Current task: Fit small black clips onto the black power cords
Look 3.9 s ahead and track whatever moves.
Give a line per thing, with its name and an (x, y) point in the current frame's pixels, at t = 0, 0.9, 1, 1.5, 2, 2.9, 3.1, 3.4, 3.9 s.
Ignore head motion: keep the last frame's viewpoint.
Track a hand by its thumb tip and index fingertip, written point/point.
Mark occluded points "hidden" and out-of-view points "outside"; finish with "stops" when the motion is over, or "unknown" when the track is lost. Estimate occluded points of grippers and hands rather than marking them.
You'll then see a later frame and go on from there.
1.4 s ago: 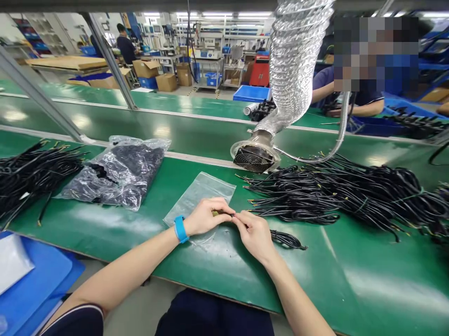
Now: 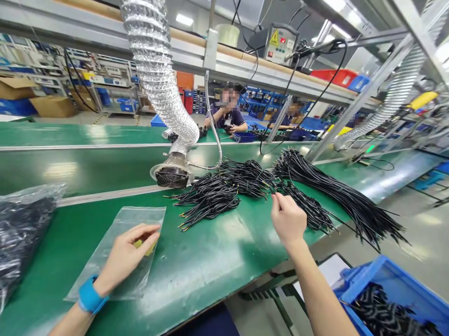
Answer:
coiled black power cord: hidden (221, 204) (216, 202) (213, 222) (209, 249) (196, 243) (196, 244) (193, 240) (193, 241)
small black clip: hidden hidden hidden hidden hidden (95, 218) (120, 218) (139, 221) (142, 223)
left hand: (158, 233)/(160, 228) (131, 228)/(137, 227) (96, 233)/(105, 232) unknown
right hand: (272, 195)/(269, 195) (213, 202)/(210, 196) (213, 205)/(212, 197) unknown

